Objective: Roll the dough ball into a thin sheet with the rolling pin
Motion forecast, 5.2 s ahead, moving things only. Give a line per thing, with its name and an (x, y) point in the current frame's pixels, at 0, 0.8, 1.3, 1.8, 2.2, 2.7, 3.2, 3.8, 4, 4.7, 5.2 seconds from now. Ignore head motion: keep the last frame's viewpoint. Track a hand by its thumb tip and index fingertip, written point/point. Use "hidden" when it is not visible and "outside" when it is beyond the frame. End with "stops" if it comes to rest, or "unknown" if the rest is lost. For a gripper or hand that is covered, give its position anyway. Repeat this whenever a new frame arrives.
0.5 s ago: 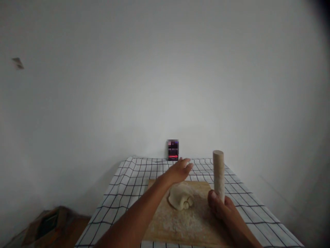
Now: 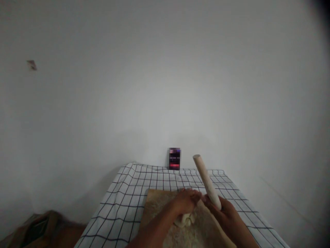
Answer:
wooden rolling pin: (209, 185) (212, 189) (182, 183) (177, 200) (175, 203) (177, 209) (178, 212) (180, 215) (179, 215) (180, 218) (181, 221)
pale piece of dough: (184, 213) (187, 213) (174, 209) (174, 209) (174, 210) (175, 210) (175, 208) (175, 208) stops
right hand: (202, 199)/(205, 207) (205, 200)/(213, 208) (187, 192)/(197, 202) (181, 205)/(192, 207) (182, 193)/(193, 210) (189, 198)/(189, 207) (189, 202)/(186, 203) (192, 204)/(187, 205) (192, 206)/(187, 205) (193, 211)/(190, 212) (193, 213)/(189, 210)

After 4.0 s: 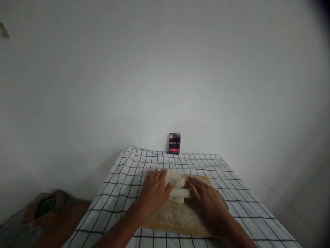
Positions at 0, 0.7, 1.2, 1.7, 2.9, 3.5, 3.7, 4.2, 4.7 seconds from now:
wooden rolling pin: (178, 193) (179, 195) (180, 197) (180, 197) (180, 204) (179, 202) (179, 193) (181, 200) (178, 191)
left hand: (169, 183)/(167, 172) (168, 186)/(167, 175) (169, 186)/(168, 175) (168, 186)/(168, 174) (166, 192)/(169, 178) (166, 192)/(169, 180) (166, 182)/(168, 175) (171, 189)/(169, 176) (167, 178)/(167, 170)
right hand: (191, 185)/(186, 185) (191, 189)/(188, 190) (192, 190)/(187, 189) (192, 192)/(187, 189) (194, 201)/(188, 195) (192, 196)/(189, 195) (188, 180)/(186, 183) (194, 192)/(187, 189) (188, 179)/(184, 181)

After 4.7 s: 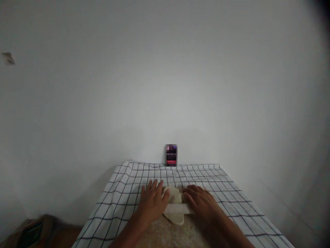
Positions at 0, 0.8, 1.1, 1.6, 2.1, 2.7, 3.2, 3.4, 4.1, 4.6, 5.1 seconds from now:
wooden rolling pin: (177, 208) (177, 212) (176, 206) (177, 222) (181, 233) (181, 235) (181, 237) (181, 236) (177, 202) (179, 204) (184, 213)
pale piece of dough: (174, 204) (175, 205) (174, 202) (175, 207) (176, 212) (176, 212) (176, 212) (176, 212) (177, 213) (178, 212) (178, 210)
left hand: (165, 194)/(165, 185) (167, 200)/(168, 190) (165, 195)/(169, 189) (168, 202)/(166, 190) (166, 215)/(165, 204) (167, 217)/(166, 206) (166, 219)/(165, 208) (166, 219)/(166, 208) (164, 197)/(165, 191) (161, 201)/(167, 195) (168, 203)/(171, 194)
right hand: (186, 194)/(183, 197) (187, 199)/(188, 205) (185, 191)/(186, 196) (190, 218)/(187, 216) (188, 245)/(190, 226) (188, 246)/(189, 228) outside/(189, 227) outside/(189, 230) (185, 203)/(196, 200) (187, 186)/(192, 194) (197, 201)/(192, 204)

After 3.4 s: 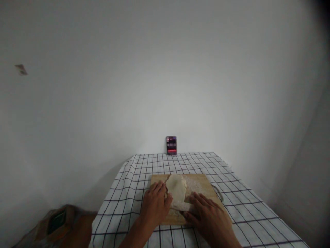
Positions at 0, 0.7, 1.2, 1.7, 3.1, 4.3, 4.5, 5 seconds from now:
wooden rolling pin: (180, 205) (177, 182) (179, 184) (183, 189) (183, 186) (191, 184) (194, 180) (179, 179)
pale piece of dough: (176, 189) (177, 190) (178, 190) (178, 187) (179, 188) (182, 186) (182, 186) (178, 186)
left hand: (168, 193)/(168, 187) (166, 178)/(167, 175) (164, 183)/(169, 178) (170, 182)/(172, 176) (170, 179)/(170, 174) unknown
right hand: (187, 213)/(187, 201) (183, 181)/(192, 179) (185, 169)/(190, 175) (193, 180)/(190, 183) (189, 174)/(190, 180) (201, 179)/(206, 195) (202, 178)/(207, 194) (188, 170)/(196, 183)

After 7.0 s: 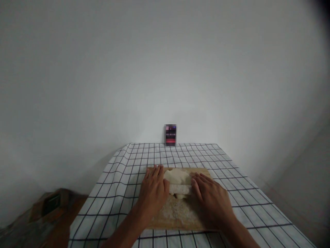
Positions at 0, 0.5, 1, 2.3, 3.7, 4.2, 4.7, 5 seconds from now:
wooden rolling pin: (180, 189) (180, 198) (178, 185) (179, 186) (178, 178) (177, 178) (176, 179) (179, 187)
left hand: (164, 180)/(166, 168) (164, 195)/(166, 178) (163, 183)/(164, 172) (164, 181)/(166, 175) (164, 172)/(165, 168) unknown
right hand: (194, 181)/(190, 182) (195, 197)/(192, 190) (189, 174)/(193, 178) (195, 179)/(191, 178) (189, 168)/(187, 167) (188, 168)/(187, 172) (190, 171)/(186, 169) (191, 180)/(187, 176)

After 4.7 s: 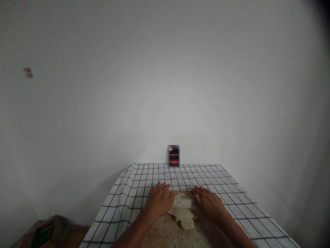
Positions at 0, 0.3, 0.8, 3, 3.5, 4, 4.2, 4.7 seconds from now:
wooden rolling pin: (182, 203) (185, 212) (183, 198) (185, 201) (183, 195) (183, 197) (184, 200) (184, 195)
left hand: (171, 195)/(173, 191) (173, 203)/(173, 192) unknown
right hand: (196, 194)/(192, 192) (197, 205)/(193, 200) (193, 190)/(193, 194) (195, 192)/(196, 198) (193, 189)/(194, 192) (195, 193)/(194, 196) (195, 194)/(194, 195) (193, 190)/(194, 195)

